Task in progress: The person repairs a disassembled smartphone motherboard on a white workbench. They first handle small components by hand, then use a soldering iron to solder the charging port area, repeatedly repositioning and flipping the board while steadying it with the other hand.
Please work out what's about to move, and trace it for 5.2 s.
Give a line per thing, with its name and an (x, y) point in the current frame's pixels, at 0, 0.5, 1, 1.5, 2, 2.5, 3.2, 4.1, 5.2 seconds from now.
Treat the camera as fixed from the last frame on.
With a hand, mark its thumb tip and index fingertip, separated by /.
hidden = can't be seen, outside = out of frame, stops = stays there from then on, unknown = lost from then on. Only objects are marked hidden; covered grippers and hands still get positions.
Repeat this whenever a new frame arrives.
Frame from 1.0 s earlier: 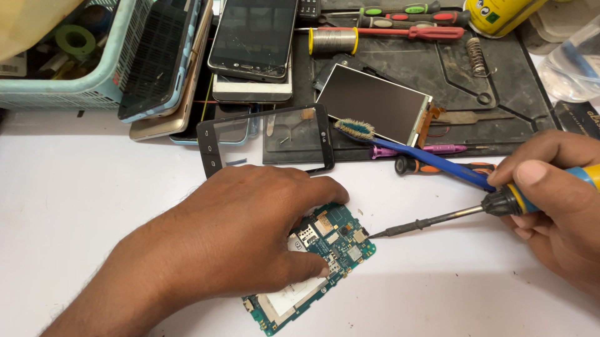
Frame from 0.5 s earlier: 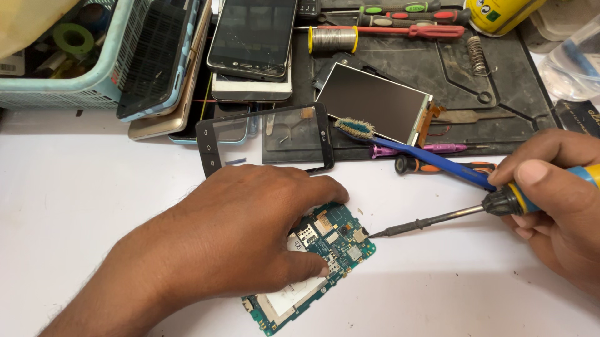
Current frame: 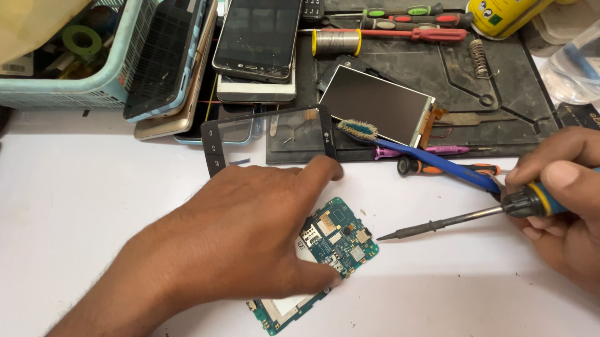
yellow and blue soldering iron: (525, 202) (513, 215) (505, 214) (504, 214) (503, 213) (507, 213) (511, 221) stops
left hand: (326, 283)/(324, 188) (332, 295)/(321, 215) (333, 297)/(324, 213) (333, 300)/(326, 211) stops
right hand: (550, 170)/(532, 194) (537, 189)/(515, 193) (528, 192)/(513, 195) (525, 197)/(509, 191) (526, 196)/(506, 190) (531, 192)/(514, 193) (536, 200)/(520, 200) (534, 198)/(520, 200) (531, 199)/(520, 200)

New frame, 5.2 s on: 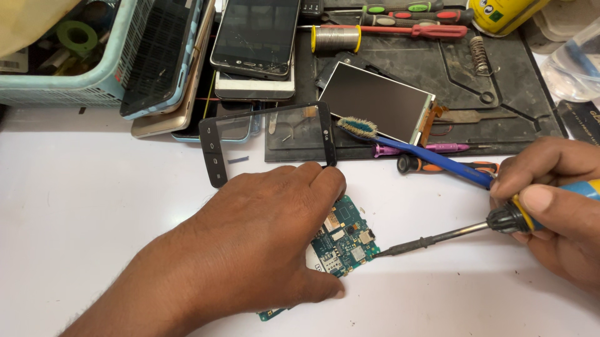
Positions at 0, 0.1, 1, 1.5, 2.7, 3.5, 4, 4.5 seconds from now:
yellow and blue soldering iron: (508, 218) (508, 218) (509, 218) (510, 221) (516, 216) (521, 216) (518, 218) (526, 207)
right hand: (530, 196)/(519, 197) (531, 197)/(517, 195) (531, 196)/(517, 194) (535, 197)/(518, 198) (542, 198)/(524, 196) (545, 195)/(531, 200) (544, 198)/(527, 199) (551, 187)/(523, 185)

